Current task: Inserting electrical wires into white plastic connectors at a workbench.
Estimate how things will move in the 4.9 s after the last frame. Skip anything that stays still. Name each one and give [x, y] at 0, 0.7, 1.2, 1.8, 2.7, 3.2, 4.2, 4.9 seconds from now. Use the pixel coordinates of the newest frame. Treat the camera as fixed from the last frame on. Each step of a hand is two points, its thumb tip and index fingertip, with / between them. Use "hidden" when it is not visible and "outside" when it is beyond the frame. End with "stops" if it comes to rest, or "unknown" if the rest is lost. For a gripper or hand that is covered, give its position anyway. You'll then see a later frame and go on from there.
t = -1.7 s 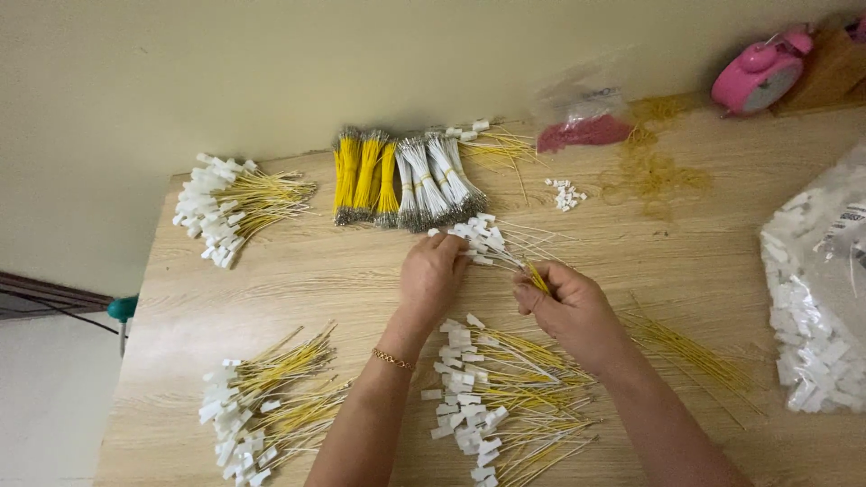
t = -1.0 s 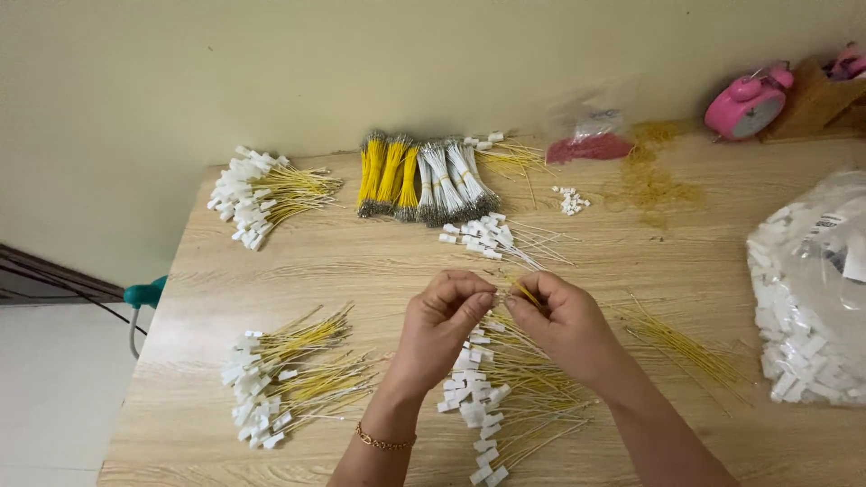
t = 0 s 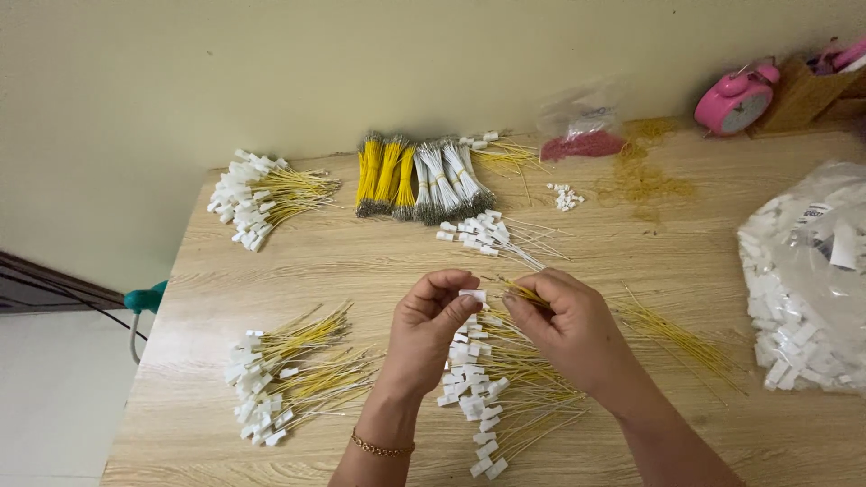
small bunch of yellow wires: [525, 292] [516, 295] [512, 298] [507, 299] [535, 264] [523, 276] [521, 279] [534, 294]
white connector with wire: hidden hidden hidden hidden [473, 229] [483, 282] [488, 302] [490, 299]
left hand: [470, 299]/[468, 280] [476, 308]/[474, 290] [480, 308]/[479, 298] [477, 310]/[476, 300] [476, 242]/[477, 239] [479, 289]/[485, 276] [486, 299]/[492, 304] [474, 293]/[483, 294]
right hand: [509, 305]/[512, 298] [503, 307]/[511, 305] [499, 309]/[516, 316] [495, 311]/[518, 318] [533, 271]/[524, 273] [512, 285]/[510, 288] [511, 292]/[506, 298] [515, 306]/[519, 301]

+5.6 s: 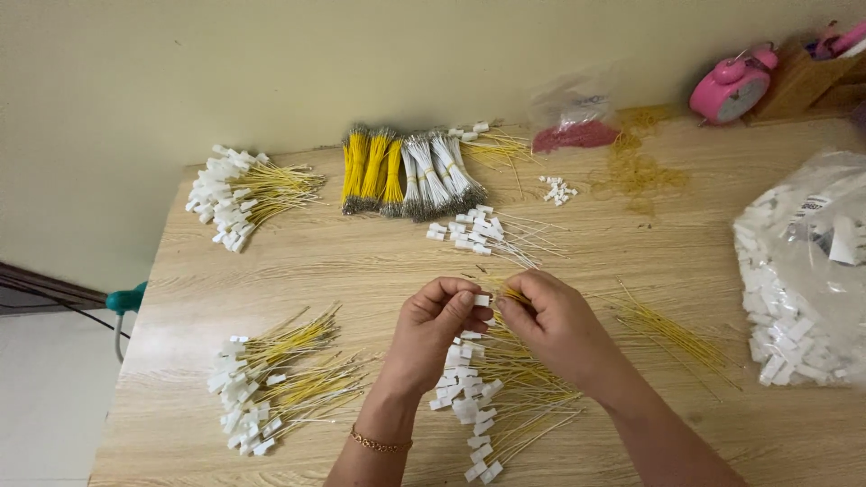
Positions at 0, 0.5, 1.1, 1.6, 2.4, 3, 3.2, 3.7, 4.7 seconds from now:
small bunch of yellow wires: [514, 294] [506, 286] [534, 255] [521, 260] [522, 288] [518, 292] [518, 294] [512, 297] [496, 288]
white connector with wire: hidden hidden hidden [456, 232] [468, 276] [465, 287] [468, 291] [472, 296] [474, 300]
left hand: [467, 293]/[477, 293] [467, 291]/[476, 291] [463, 295]/[461, 292] [479, 259]/[476, 250] [463, 278]/[467, 274] [466, 293]/[469, 276] [468, 296]/[469, 276] [469, 296]/[469, 277] [469, 299]/[467, 287]
right hand: [498, 304]/[505, 302] [497, 296]/[502, 293] [525, 267]/[517, 275] [524, 270]/[515, 268] [499, 298]/[502, 289] [500, 301]/[504, 289] [504, 300]/[508, 288] [501, 308]/[507, 296] [484, 294]/[494, 301]

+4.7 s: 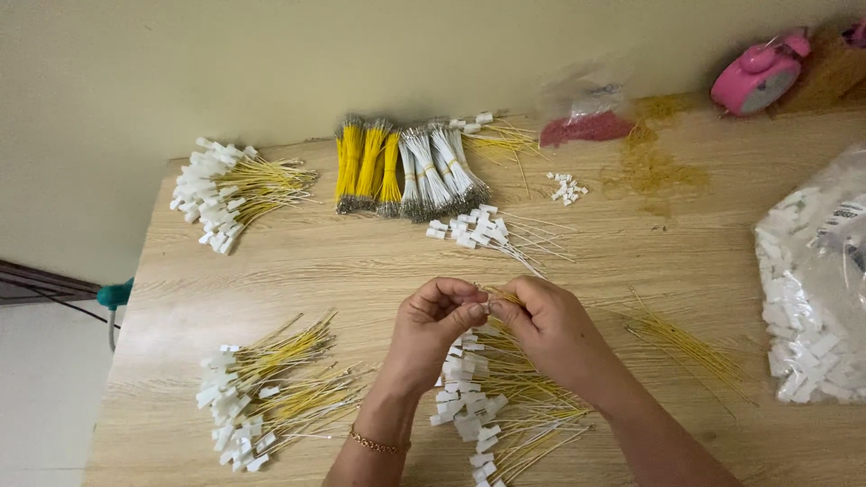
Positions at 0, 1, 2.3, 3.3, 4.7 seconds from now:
small bunch of yellow wires: [506, 296] [547, 265] hidden hidden hidden
white connector with wire: hidden [461, 224] [476, 310] [476, 317] hidden
left hand: [477, 306]/[475, 293] [477, 252]/[470, 242] [456, 291]/[480, 295] [445, 258]/[447, 250] [472, 303]/[477, 309]
right hand: [493, 303]/[504, 309] [523, 273]/[519, 268] [507, 328]/[503, 311] [506, 320]/[517, 326] [501, 313]/[496, 304]

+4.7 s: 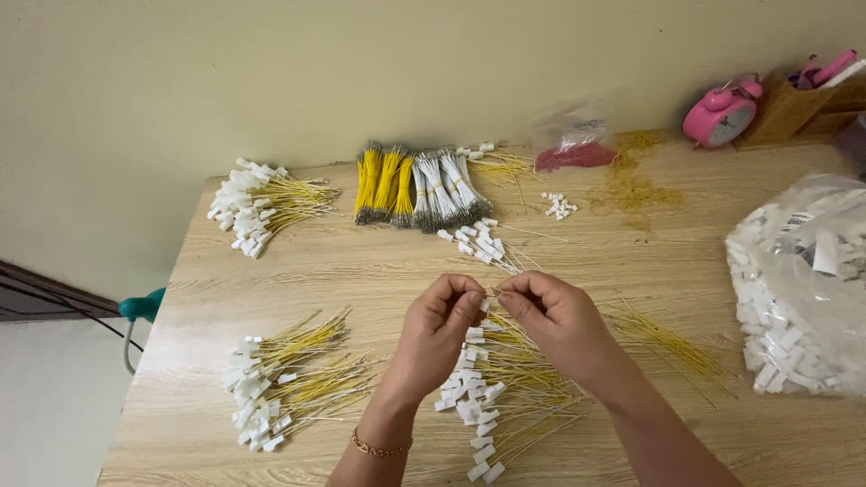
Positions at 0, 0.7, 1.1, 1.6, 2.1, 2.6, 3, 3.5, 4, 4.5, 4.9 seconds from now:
white connector with wire: hidden hidden hidden hidden [462, 241] [462, 273] [467, 293] [485, 306] [486, 305] [487, 309] [495, 317]
left hand: [477, 294]/[481, 301] [465, 289]/[471, 282] [469, 291]/[475, 288] [481, 300]/[484, 300] [466, 257]/[469, 245] [471, 272]/[470, 265] [464, 294]/[470, 284] [475, 306]/[482, 300] [475, 305]/[481, 300] [479, 305]/[485, 302] [455, 252]/[458, 241]
right hand: [503, 302]/[498, 296] [504, 303]/[505, 303] [501, 303]/[502, 302] [500, 306]/[504, 307] [536, 275]/[542, 278] [512, 281]/[511, 275] [499, 298]/[504, 291] [501, 309]/[508, 304] [502, 312]/[508, 308] [498, 309]/[504, 308] [535, 328]/[537, 328]

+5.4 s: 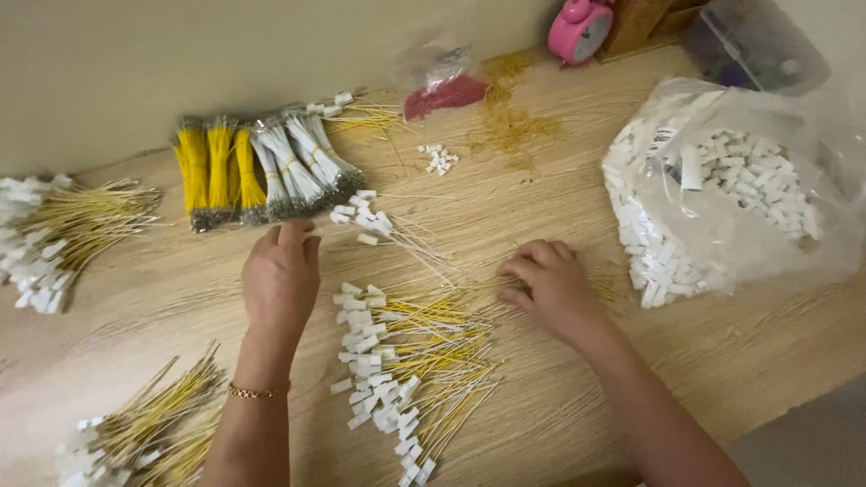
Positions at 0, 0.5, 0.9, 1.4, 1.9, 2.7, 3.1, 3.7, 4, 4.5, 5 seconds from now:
white connector with wire: [309, 233] [267, 274] [299, 291] [334, 290] [351, 303] [349, 307] [354, 315] [374, 323] hidden hidden hidden
white connector with wire: hidden hidden hidden hidden hidden hidden hidden hidden [334, 220] [326, 237] [349, 292]
single yellow wire: hidden hidden [474, 268] [414, 279] [367, 305] [370, 305] [371, 313] [393, 321] hidden hidden hidden
single yellow wire: hidden hidden hidden hidden hidden hidden hidden hidden hidden [519, 245] [380, 296]
left hand: [313, 237]/[306, 230] [272, 282]/[266, 269] [292, 297]/[292, 280] [331, 296]/[331, 281] [340, 310]/[345, 293] [338, 316]/[339, 302] [346, 320]/[348, 310] [325, 244]/[324, 228] [334, 229]/[332, 217] [331, 243]/[327, 232] [338, 299]/[350, 281]
right hand: [499, 298]/[504, 271] [487, 268]/[496, 264] [468, 269]/[476, 262] [416, 286]/[417, 277] [368, 310]/[379, 297] [376, 311]/[381, 302] [373, 317]/[381, 310] [389, 331]/[396, 324] [525, 256]/[530, 251] [520, 234]/[532, 238] [387, 309]/[389, 298]

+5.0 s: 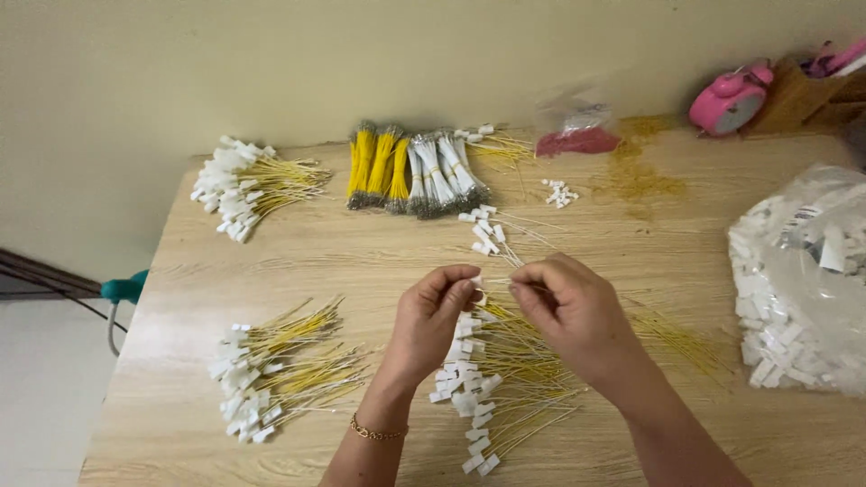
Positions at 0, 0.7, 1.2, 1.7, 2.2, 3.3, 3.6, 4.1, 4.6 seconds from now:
white connector with wire: [475, 281] [476, 300] [475, 304] [477, 309] hidden hidden hidden hidden hidden
white connector with wire: hidden hidden hidden hidden [478, 248] [476, 275] [504, 285] [494, 299] [484, 295]
single yellow wire: [511, 281] [492, 300] [489, 301] [488, 307] hidden hidden hidden hidden hidden
single yellow wire: hidden hidden hidden hidden hidden [609, 272] [528, 292] [506, 298] [517, 292]
left hand: [466, 284]/[476, 274] [465, 297]/[479, 291] [462, 298]/[475, 295] [466, 304]/[478, 301] [475, 256]/[471, 245] [471, 282]/[474, 271] [495, 292]/[500, 283] [492, 300]/[493, 303] [478, 295]/[482, 281]
right hand: [515, 292]/[517, 286] [494, 306]/[501, 297] [487, 308]/[491, 304] [488, 309]/[497, 307] [541, 308]/[540, 311] [616, 280]/[615, 273] [531, 301]/[529, 293] [506, 306]/[505, 302] [517, 299]/[523, 294]

